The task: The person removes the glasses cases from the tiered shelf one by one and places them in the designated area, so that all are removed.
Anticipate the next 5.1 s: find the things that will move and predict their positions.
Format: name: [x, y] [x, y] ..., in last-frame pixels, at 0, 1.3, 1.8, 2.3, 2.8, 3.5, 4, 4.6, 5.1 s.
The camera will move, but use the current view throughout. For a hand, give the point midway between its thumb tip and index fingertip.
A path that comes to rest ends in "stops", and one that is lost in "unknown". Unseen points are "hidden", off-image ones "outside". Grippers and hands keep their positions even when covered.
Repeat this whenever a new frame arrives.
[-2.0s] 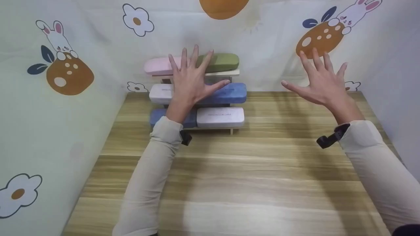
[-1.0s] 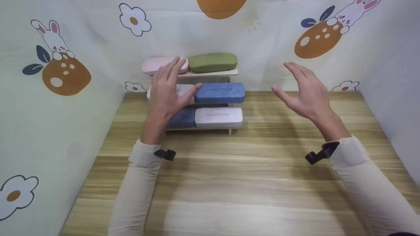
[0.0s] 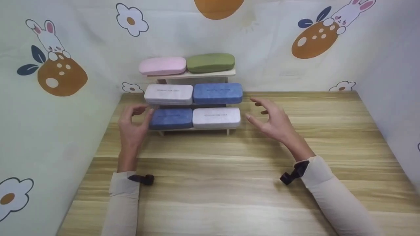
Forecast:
white glasses case: [217, 117] [217, 117] [217, 118] [223, 118] [234, 118] [248, 116] [258, 109] [257, 102] [254, 100]
left hand: [147, 110] [157, 122] stops
right hand: [246, 109] [230, 118] [230, 119] [237, 120] [249, 119] [262, 116] [272, 111] [270, 104] [267, 100]

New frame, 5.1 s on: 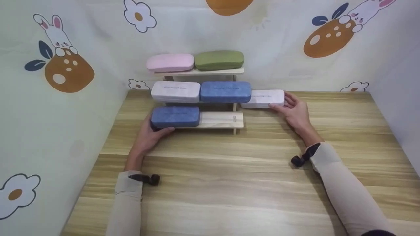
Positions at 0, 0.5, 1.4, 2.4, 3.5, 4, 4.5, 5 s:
right hand: [276, 99] [272, 96] [273, 94] [267, 96] [211, 116] [196, 117] [191, 116] [190, 116]

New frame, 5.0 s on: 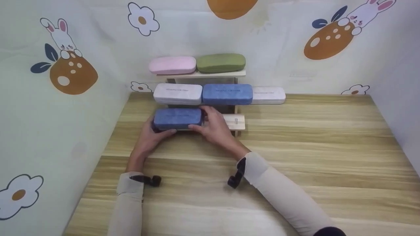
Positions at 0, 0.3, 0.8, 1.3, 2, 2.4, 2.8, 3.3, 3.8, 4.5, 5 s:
blue glasses case: [178, 119] [181, 119] [191, 120] [210, 124] [239, 120] [255, 117] [268, 114] [281, 107] [300, 100] [310, 102] [307, 100]
right hand: [191, 118] [195, 118] [205, 121] [225, 124] [255, 121] [271, 118] [283, 115] [296, 109] [315, 103] [326, 104] [321, 104]

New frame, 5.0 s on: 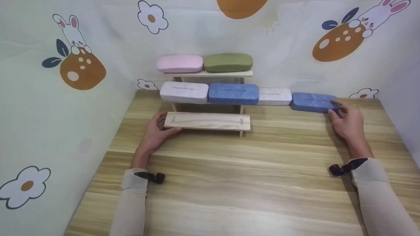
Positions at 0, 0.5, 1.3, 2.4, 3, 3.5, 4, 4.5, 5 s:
blue glasses case: [234, 94] [234, 94] [234, 94] [234, 94] [234, 94] [235, 94] [239, 93] [254, 98] [275, 101]
right hand: [328, 106] [327, 101] [322, 96] [266, 89] [249, 95] [249, 96] [256, 96] [270, 100] [291, 104]

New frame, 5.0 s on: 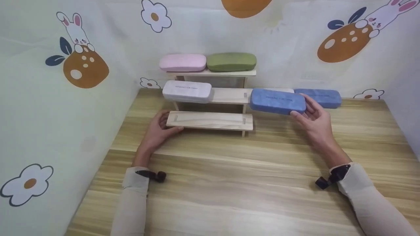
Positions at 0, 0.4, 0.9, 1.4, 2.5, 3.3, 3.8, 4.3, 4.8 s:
blue glasses case: [278, 102] [285, 99] [279, 106] [275, 110] [277, 110] [284, 111] stops
right hand: [294, 105] [301, 103] [293, 107] [289, 109] [289, 111] [282, 103] [250, 103] [225, 102] [209, 99]

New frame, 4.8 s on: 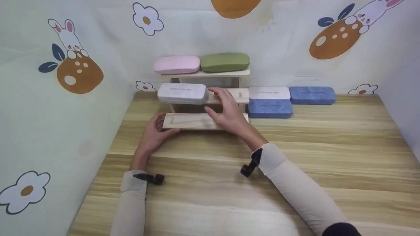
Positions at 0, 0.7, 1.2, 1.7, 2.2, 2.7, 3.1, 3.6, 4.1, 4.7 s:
white glasses case: [182, 93] [182, 93] [183, 93] [188, 92] [199, 96] [218, 95] [233, 95] [247, 101] [266, 98] [285, 100]
right hand: [204, 100] [196, 94] [194, 95] [201, 94] [214, 98] [232, 99] [247, 99] [262, 103] [280, 102] [300, 103]

